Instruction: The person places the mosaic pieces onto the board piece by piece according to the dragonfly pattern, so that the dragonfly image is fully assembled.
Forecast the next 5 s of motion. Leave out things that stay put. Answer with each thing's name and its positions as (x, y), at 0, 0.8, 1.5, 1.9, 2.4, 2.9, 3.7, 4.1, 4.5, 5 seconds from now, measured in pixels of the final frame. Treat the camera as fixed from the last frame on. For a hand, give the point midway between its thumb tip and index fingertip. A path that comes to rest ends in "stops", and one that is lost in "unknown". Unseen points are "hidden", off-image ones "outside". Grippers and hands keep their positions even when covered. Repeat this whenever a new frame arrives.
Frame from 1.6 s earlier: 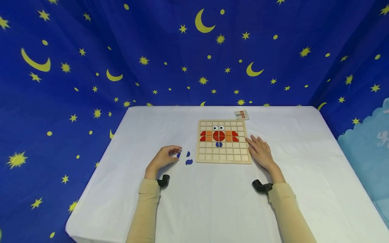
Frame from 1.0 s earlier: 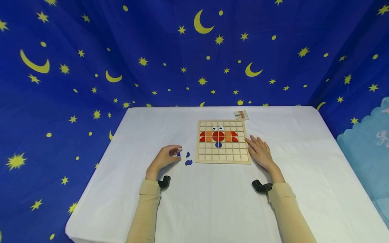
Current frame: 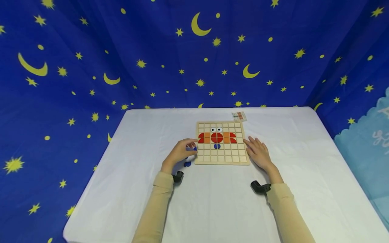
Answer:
blue half-circle mosaic piece: (195, 148) (211, 150) (215, 150) stops
left hand: (196, 147) (213, 148) (217, 149) (217, 150) (218, 150) (207, 147) (186, 152) stops

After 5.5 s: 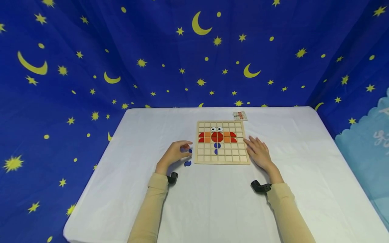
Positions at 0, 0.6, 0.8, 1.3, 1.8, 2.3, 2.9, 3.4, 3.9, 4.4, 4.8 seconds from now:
blue half-circle mosaic piece: (190, 151) (207, 150) (213, 149) (220, 150) stops
left hand: (191, 149) (208, 149) (213, 147) (221, 149) (222, 151) (222, 152) (222, 150) (221, 150) (218, 151) (215, 147) (194, 149)

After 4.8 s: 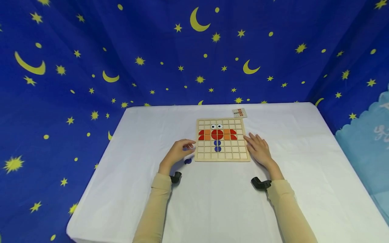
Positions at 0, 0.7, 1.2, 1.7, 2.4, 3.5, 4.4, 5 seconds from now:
blue half-circle mosaic piece: (187, 161) (187, 161) (186, 161) (184, 159) (185, 160) (188, 157) (212, 150) (215, 153)
left hand: (194, 147) (187, 159) (187, 160) (186, 158) (183, 160) (188, 160) (211, 152) (215, 155)

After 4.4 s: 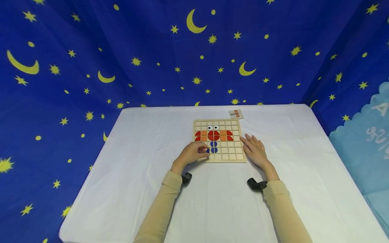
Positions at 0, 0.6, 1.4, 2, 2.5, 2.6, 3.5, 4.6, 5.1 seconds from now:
blue half-circle mosaic piece: (186, 163) (186, 163) (186, 163) (186, 163) (186, 163) (187, 162) (185, 159) (189, 156) (206, 153)
left hand: (208, 153) (211, 156) (213, 158) (198, 152) (189, 159) (188, 160) (186, 161) (189, 158) (205, 155)

